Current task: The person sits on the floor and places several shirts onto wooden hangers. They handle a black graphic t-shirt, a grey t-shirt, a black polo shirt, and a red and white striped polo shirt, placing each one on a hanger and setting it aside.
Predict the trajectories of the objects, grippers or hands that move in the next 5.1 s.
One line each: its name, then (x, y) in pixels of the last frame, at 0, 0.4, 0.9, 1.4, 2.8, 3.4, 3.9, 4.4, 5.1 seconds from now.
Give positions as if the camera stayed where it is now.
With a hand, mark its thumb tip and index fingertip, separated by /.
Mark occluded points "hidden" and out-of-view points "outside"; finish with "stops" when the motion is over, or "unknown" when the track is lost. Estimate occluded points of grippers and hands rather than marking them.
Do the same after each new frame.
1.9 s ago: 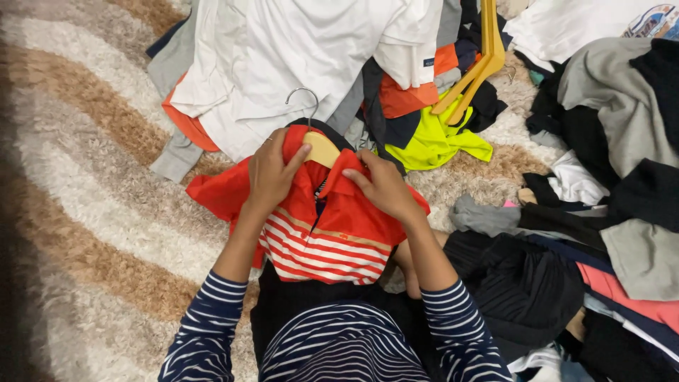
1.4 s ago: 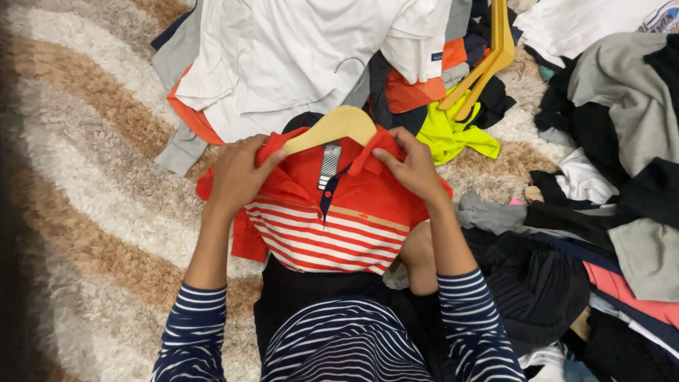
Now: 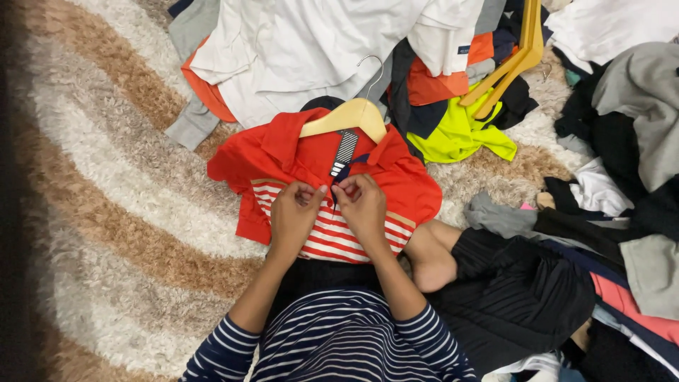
left hand: (327, 190)/(313, 196) (330, 186)/(322, 185) (330, 187)/(330, 186) (335, 190)/(329, 188) (315, 174)/(303, 171) (336, 170)/(330, 169) stops
right hand: (334, 190)/(341, 188) (332, 187)/(338, 187) (341, 184)/(341, 182) (335, 189)/(337, 183) (358, 176)/(358, 168) (341, 167)/(344, 161) (338, 167)/(342, 161) (335, 170)/(341, 159) (342, 166)/(362, 171)

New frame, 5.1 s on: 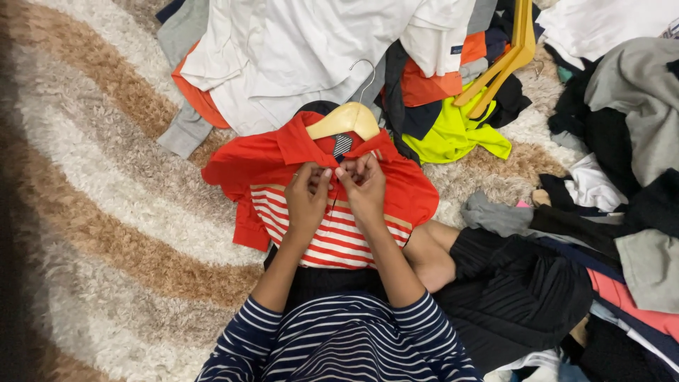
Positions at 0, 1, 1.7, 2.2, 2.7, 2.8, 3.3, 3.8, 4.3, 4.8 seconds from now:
red and white striped polo shirt: (332, 209) (334, 208) (331, 207) (331, 211) (361, 220) (384, 220) (481, 236) (498, 229) (477, 234) (461, 239)
wooden hanger: (351, 118) (353, 118) (348, 117) (349, 122) (415, 145) (445, 151) (562, 192) (574, 184) (516, 207) (496, 205)
left hand: (328, 171)/(327, 169) (309, 127)/(296, 110) (326, 155)/(308, 106) (310, 146)/(292, 133) (366, 162)/(353, 138) (396, 163)/(386, 135) (513, 192)/(520, 161) (514, 185)/(511, 154) (462, 204)/(462, 178) (461, 201)/(454, 176)
right hand: (337, 169)/(358, 173) (378, 145)/(384, 143) (355, 140)/(358, 132) (378, 146)/(378, 136) (440, 208)/(450, 202) (466, 217)/(476, 211) (564, 258)/(583, 256) (582, 252)/(627, 217) (528, 244)/(558, 218) (527, 272)/(534, 268)

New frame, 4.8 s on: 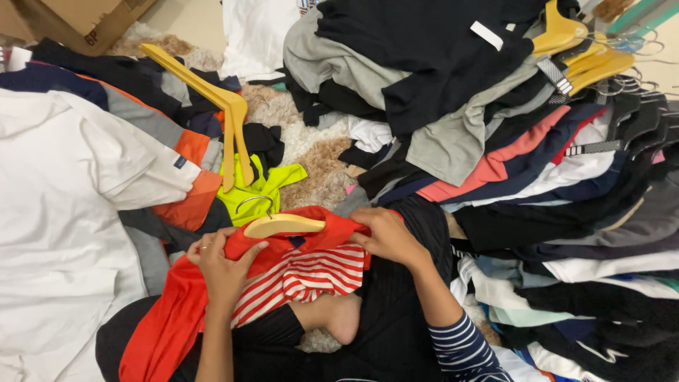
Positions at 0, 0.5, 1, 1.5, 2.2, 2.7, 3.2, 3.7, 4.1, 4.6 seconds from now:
red and white striped polo shirt: (291, 267) (287, 276) (292, 259) (294, 244) (311, 237) (323, 186) (343, 159) (355, 76) (416, 3) (422, 9)
wooden hanger: (281, 224) (288, 227) (304, 200) (308, 173) (332, 172) (387, 92) (419, 53) outside outside outside
left hand: (265, 242)/(241, 234) (277, 245)/(255, 227) (302, 220)/(274, 196) (303, 191)/(275, 169) (309, 193)/(285, 161) (276, 241)/(246, 215) (251, 223)/(245, 218) (250, 54)/(244, 48) (364, 42)/(353, 16) (352, 168)/(348, 145)
right hand: (350, 238)/(352, 230) (341, 256)/(342, 248) (348, 237)/(336, 210) (374, 207)/(362, 173) (391, 219)/(395, 220) (414, 177)/(416, 172) (440, 141)/(440, 134) (450, 55)/(451, 46) (491, 38)/(506, 38) (468, 61)/(510, 49)

